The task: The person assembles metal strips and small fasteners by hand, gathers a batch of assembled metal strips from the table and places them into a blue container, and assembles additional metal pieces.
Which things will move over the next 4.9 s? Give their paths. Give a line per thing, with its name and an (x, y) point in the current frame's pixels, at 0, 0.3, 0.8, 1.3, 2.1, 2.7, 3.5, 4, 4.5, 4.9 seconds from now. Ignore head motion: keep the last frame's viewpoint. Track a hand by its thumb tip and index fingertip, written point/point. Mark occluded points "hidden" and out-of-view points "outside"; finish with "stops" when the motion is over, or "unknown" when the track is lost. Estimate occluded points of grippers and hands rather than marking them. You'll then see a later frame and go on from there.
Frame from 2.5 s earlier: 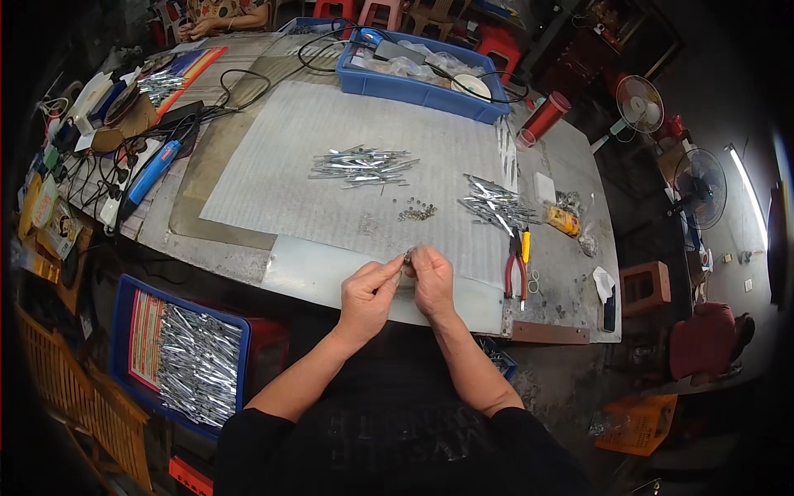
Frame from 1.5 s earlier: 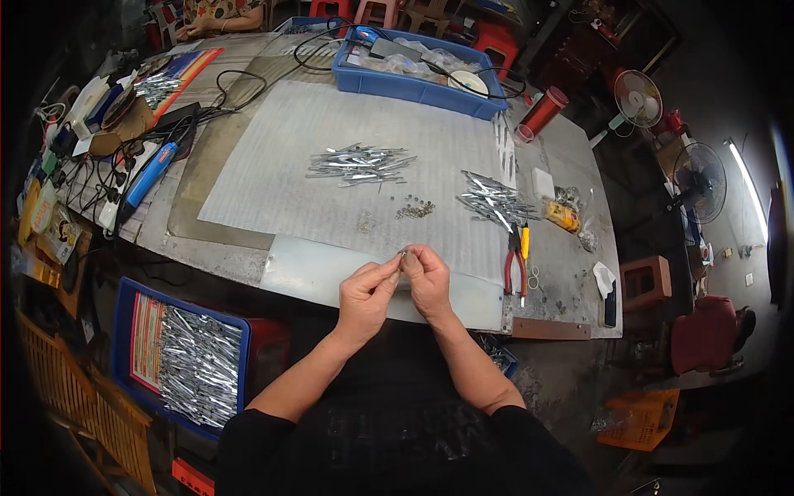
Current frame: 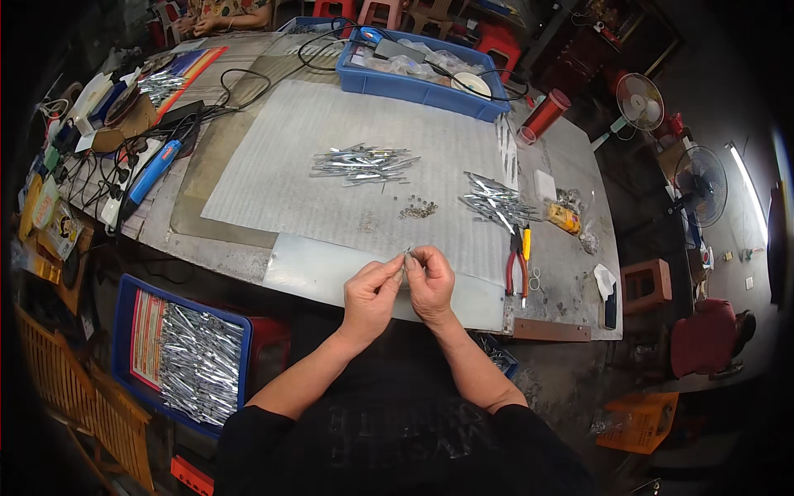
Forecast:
flat silver metal strip: (403, 260) (407, 258) (409, 261) (416, 266) (408, 274) (401, 284) (395, 285) (409, 283) (416, 284) (377, 250)
small metal fastener: (408, 253) (414, 251) (414, 256) (414, 262) (448, 269) stops
left hand: (399, 272)/(403, 255) (404, 269)/(408, 252) (405, 274)/(409, 257) (403, 279)/(408, 262) (383, 285)/(390, 276) (366, 300)/(385, 292) (358, 300)/(373, 292) (373, 301)/(388, 293) (381, 301)/(399, 292) (325, 253)/(335, 242)
right hand: (406, 256)/(409, 255) (413, 254)/(410, 256) (414, 259)/(409, 260) (413, 263)/(409, 266) (451, 271)/(447, 270) (460, 270)/(456, 268) (455, 270)/(450, 269) stops

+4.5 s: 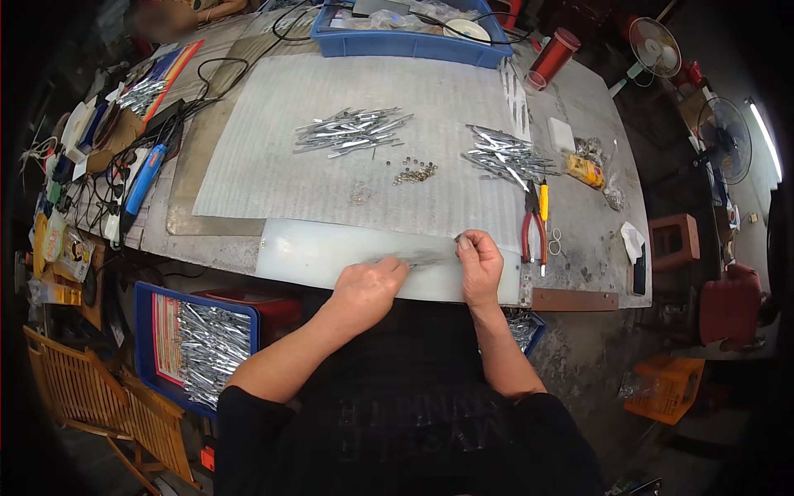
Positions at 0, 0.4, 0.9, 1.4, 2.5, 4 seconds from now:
flat silver metal strip: (408, 265) (361, 229) (308, 188) (292, 203) stops
flat silver metal strip: hidden hidden hidden hidden (416, 239) (374, 223)
small metal fastener: (458, 239) (458, 240) (454, 240) (449, 240) (447, 234) (415, 208)
left hand: (384, 278)/(402, 267) (320, 233)/(329, 220) (310, 186)/(313, 180) (348, 156)/(350, 151) (385, 249)/(386, 246) (371, 237)/(376, 231)
right hand: (460, 240)/(457, 238) (461, 240)/(457, 239) (457, 238)/(455, 238) (453, 239)/(450, 240) (454, 237)/(448, 231) (418, 214)/(414, 209)

